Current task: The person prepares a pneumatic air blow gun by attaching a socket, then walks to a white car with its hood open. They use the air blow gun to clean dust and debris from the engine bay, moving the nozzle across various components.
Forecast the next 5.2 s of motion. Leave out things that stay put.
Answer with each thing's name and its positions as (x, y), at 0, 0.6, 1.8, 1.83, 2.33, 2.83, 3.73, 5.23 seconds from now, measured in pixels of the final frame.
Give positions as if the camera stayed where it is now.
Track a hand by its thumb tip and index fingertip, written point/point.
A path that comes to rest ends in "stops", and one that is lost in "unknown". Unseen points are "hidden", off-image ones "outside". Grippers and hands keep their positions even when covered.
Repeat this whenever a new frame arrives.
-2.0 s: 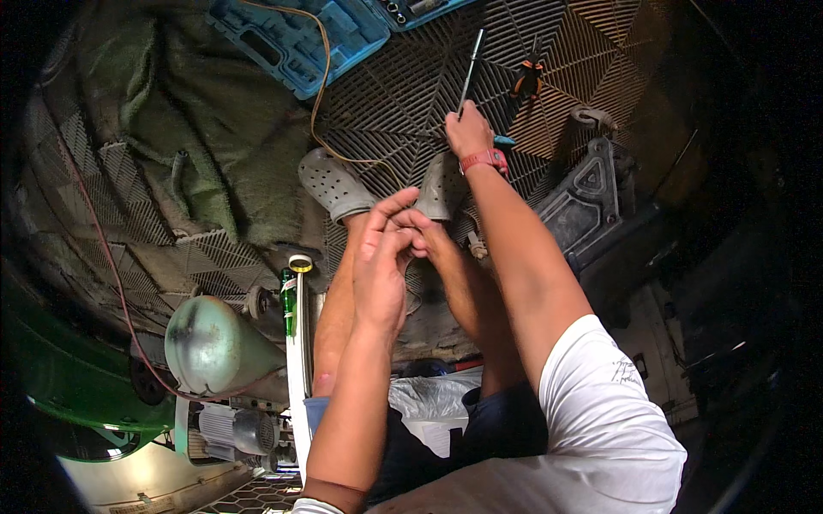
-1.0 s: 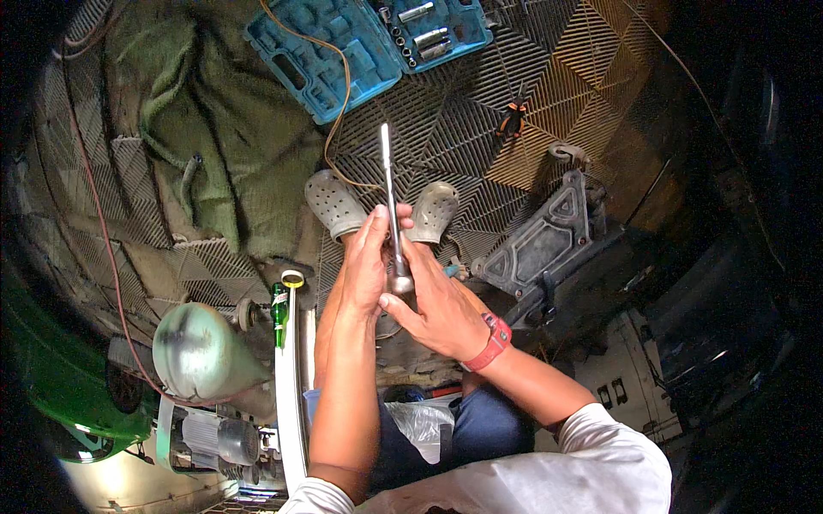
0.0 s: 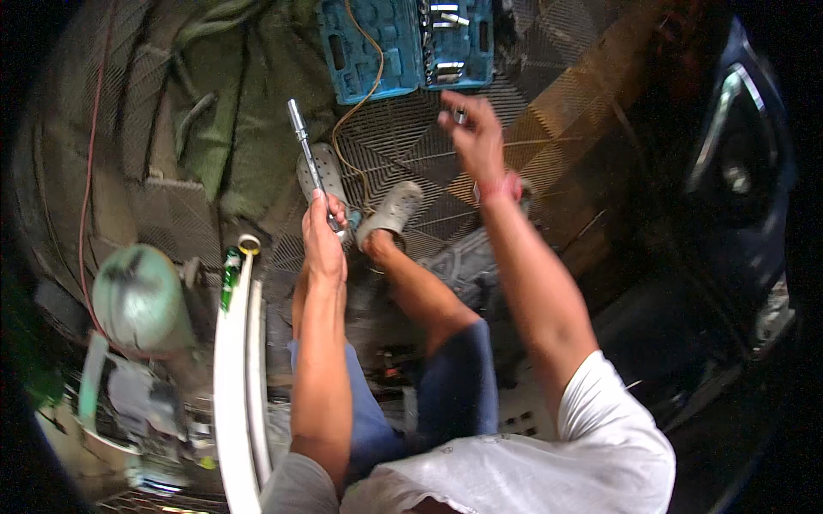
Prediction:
ratchet wrench with long chrome extension: (315, 173) outside (378, 462) (380, 463) (371, 460) (343, 462) (233, 454) (167, 455)
chrome deep socket: (460, 116) outside (369, 500) (369, 500) (364, 475) (316, 465) (271, 452) (176, 457)
left hand: (314, 190)/(335, 210) outside/(352, 512) (388, 463)/(395, 460) (387, 465)/(392, 462) (372, 464)/(365, 457) (343, 464)/(337, 458) (272, 450)/(271, 446) (177, 456)/(174, 453)
right hand: (444, 123)/(445, 99) outside (370, 503)/(357, 494) (369, 502)/(357, 493) (365, 473)/(361, 467) (347, 468)/(339, 456) (243, 454)/(242, 452) (175, 455)/(172, 454)

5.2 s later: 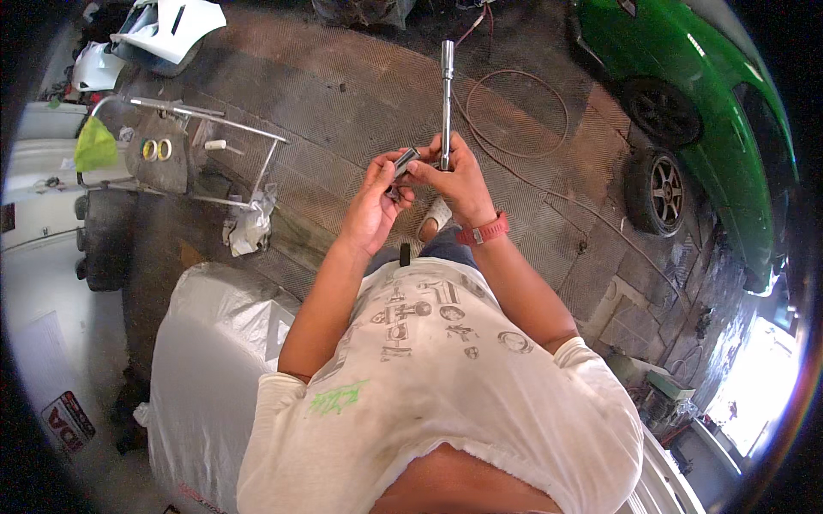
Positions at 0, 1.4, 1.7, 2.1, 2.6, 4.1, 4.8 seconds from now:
ratchet wrench with long chrome extension: (446, 116) (400, 48) (412, 43) (432, 53) (452, 55) (144, 43) (105, 106)
chrome deep socket: (404, 161) (361, 96) (365, 93) (388, 97) (415, 97) hidden hidden
handful of spark plugs: (392, 193) hidden hidden hidden (385, 78) (134, 66) hidden
left hand: (385, 163)/(402, 154) (350, 98)/(355, 85) (352, 100)/(355, 81) (373, 99)/(370, 73) (373, 82)/(371, 68) (125, 68)/(126, 67) (95, 121)/(96, 122)
right hand: (414, 163)/(429, 147) (369, 103)/(382, 86) (376, 100)/(390, 80) (400, 99)/(412, 86) (424, 95)/(435, 83) (154, 29)/(154, 35) (114, 87)/(118, 90)

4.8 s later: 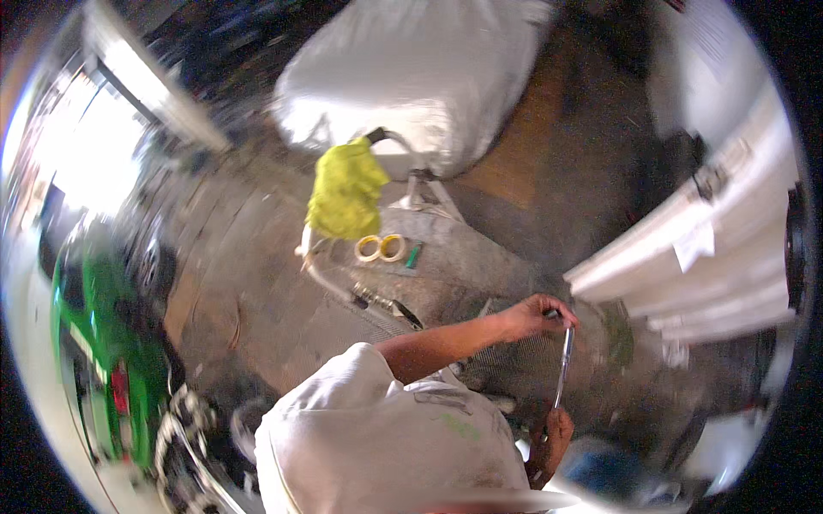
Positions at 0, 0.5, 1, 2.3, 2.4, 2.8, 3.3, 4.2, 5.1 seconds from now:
ratchet wrench with long chrome extension: (563, 368) (640, 352) (683, 381) hidden hidden hidden hidden hidden hidden
left hand: (569, 327)/(574, 326) (639, 322)/(639, 317) (688, 343)/(687, 340) (774, 325)/(773, 333) (776, 333)/(776, 340) unknown
right hand: (554, 410)/(547, 403) (641, 382)/(632, 380) (679, 410)/(671, 408) (765, 384)/(763, 385) unknown

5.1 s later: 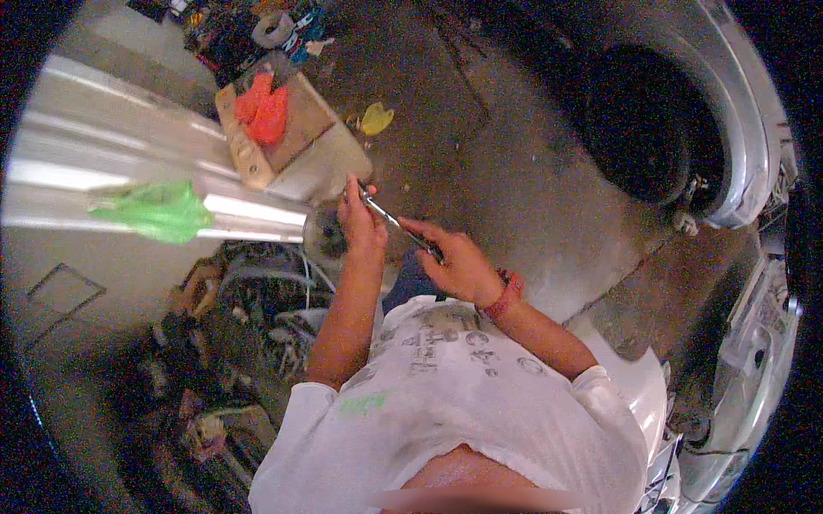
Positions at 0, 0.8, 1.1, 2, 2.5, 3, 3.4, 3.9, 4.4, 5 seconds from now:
ratchet wrench with long chrome extension: (404, 229) outside outside outside outside outside outside outside outside outside
left hand: (347, 178)/(354, 182) outside outside outside outside outside outside outside outside outside
right hand: (423, 256)/(406, 221) outside outside outside outside outside outside outside outside outside

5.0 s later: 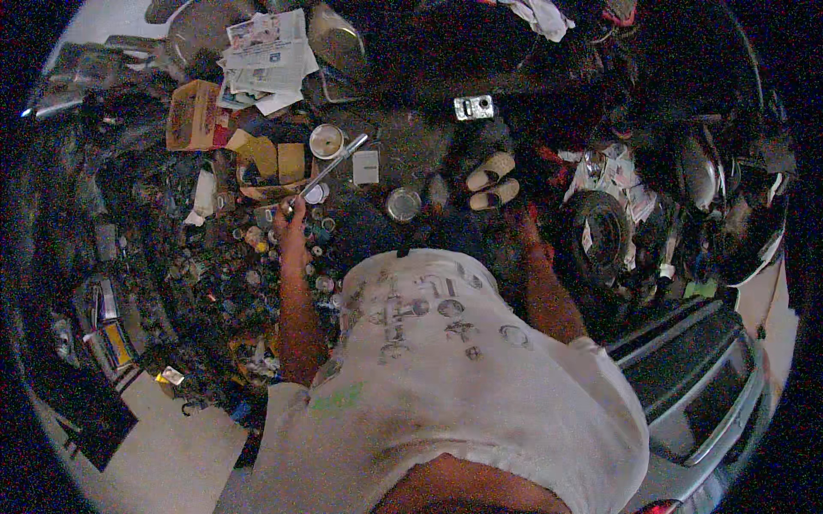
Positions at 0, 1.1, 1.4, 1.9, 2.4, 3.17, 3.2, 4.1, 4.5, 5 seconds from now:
ratchet wrench with long chrome extension: (323, 173) (356, 88) (348, 66) (364, 61) (374, 56) (376, 54) (375, 53) (374, 56) (349, 59) (335, 67)
left hand: (298, 199)/(292, 198) (334, 93)/(332, 103) (328, 72)/(327, 82) (342, 64)/(341, 74) (355, 58)/(352, 68) (357, 54)/(357, 65) (357, 54)/(357, 65) (350, 52)/(351, 65) (340, 55)/(346, 65) (341, 54)/(344, 65)
right hand: (501, 222)/(505, 219) (338, 128)/(340, 129) (330, 104)/(333, 106) (336, 90)/(340, 92) (345, 80)/(350, 83) (337, 79)/(344, 84) (336, 79)/(343, 84) (336, 78)/(347, 86) (329, 81)/(341, 90) (323, 76)/(333, 90)

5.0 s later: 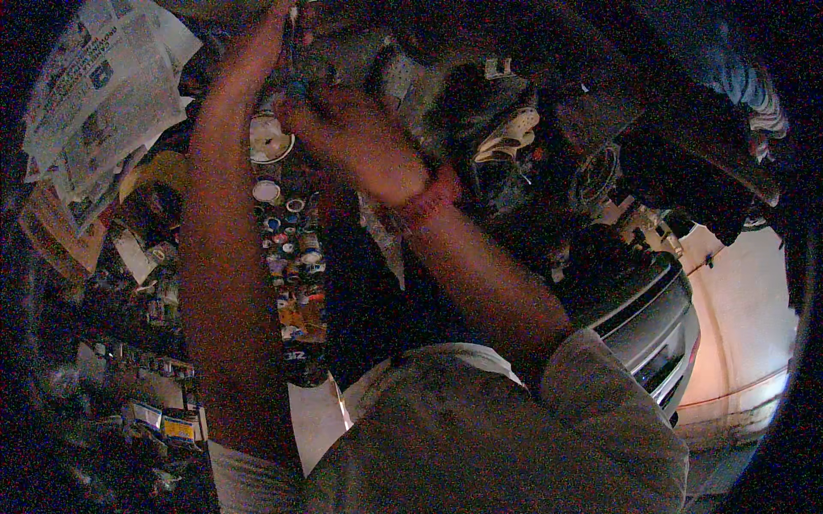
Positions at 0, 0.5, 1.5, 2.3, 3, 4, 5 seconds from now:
ratchet wrench with long chrome extension: (293, 45) outside outside outside outside (292, 151) (299, 143)
left hand: outside/(307, 11) outside/(301, 8) outside/(304, 6) (300, 9)/(300, 10) (324, 18)/(313, 12) (260, 208)/(273, 204) (259, 197)/(274, 192)
right hand: (283, 124)/(308, 118) (282, 101)/(288, 130) (286, 90)/(291, 109) (276, 107)/(306, 97) (288, 102)/(287, 127) outside outside

